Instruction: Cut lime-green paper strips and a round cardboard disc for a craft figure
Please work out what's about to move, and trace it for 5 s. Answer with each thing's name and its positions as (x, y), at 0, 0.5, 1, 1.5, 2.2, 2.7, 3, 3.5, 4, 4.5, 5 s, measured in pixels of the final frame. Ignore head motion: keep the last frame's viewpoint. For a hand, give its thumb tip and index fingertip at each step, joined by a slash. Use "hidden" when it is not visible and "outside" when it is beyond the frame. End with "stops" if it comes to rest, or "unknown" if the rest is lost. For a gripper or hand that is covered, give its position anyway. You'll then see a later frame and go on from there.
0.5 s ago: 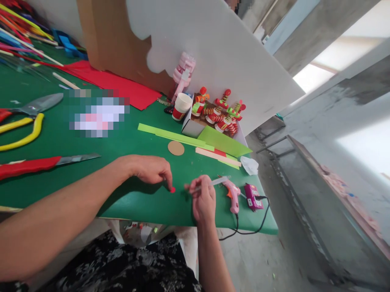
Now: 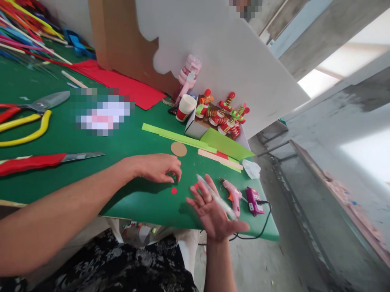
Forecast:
clear white pen: (216, 197) (206, 199) (205, 198) (200, 198) stops
left hand: (171, 182)/(176, 186) (173, 189)/(173, 191) (155, 179)/(169, 192) (153, 180)/(172, 192) stops
right hand: (231, 208)/(204, 178) (206, 186)/(196, 184) (187, 183)/(191, 192) (183, 185)/(186, 193) (181, 186)/(183, 195) stops

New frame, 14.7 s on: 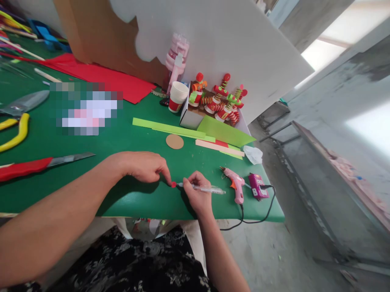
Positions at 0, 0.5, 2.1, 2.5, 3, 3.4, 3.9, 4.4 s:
clear white pen: (201, 188) (199, 188) (214, 193) (203, 183) (202, 185) (200, 187) stops
left hand: (151, 177)/(171, 186) (152, 177)/(170, 186) (157, 186)/(171, 187) (166, 199)/(174, 188) (163, 197)/(171, 187) stops
right hand: (184, 178)/(188, 186) (181, 179)/(185, 186) (198, 177)/(196, 176) (188, 171)/(190, 174) (185, 173)/(188, 178) (184, 175)/(188, 181) (183, 177)/(186, 185) (182, 178)/(185, 186)

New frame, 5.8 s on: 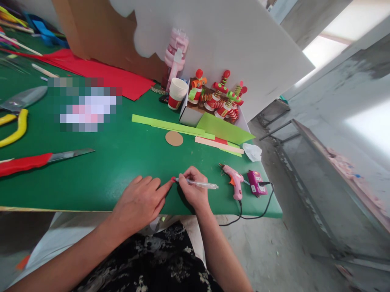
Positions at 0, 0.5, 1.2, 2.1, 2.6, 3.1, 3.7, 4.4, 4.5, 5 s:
clear white pen: (197, 183) (197, 183) (201, 182) (199, 182) (198, 183) (200, 182) (207, 179) (203, 180) (203, 181) (199, 181)
left hand: (162, 192)/(171, 183) (163, 193)/(171, 183) (163, 192)/(172, 182) (162, 192)/(172, 182) (162, 192)/(172, 182) (162, 192)/(172, 182) (162, 191)/(169, 183) (157, 183)/(172, 179) stops
right hand: (180, 173)/(184, 181) (180, 174)/(184, 181) (185, 173)/(188, 180) (183, 174)/(186, 181) (183, 173)/(186, 181) (184, 173)/(187, 181) (193, 165)/(194, 171) (189, 167)/(190, 173) (188, 167)/(189, 173) (184, 172)/(187, 178)

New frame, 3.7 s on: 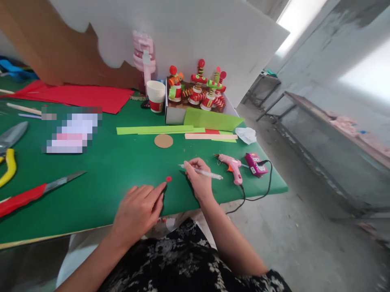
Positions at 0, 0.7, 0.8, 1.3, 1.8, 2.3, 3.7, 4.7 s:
clear white pen: (202, 172) (198, 174) (198, 174) (194, 175) stops
left hand: (160, 193)/(166, 184) (155, 187)/(170, 180) stops
right hand: (185, 161)/(188, 167) (181, 164)/(184, 170) (180, 165)/(184, 170) (178, 170)/(182, 176) (177, 170)/(181, 176) stops

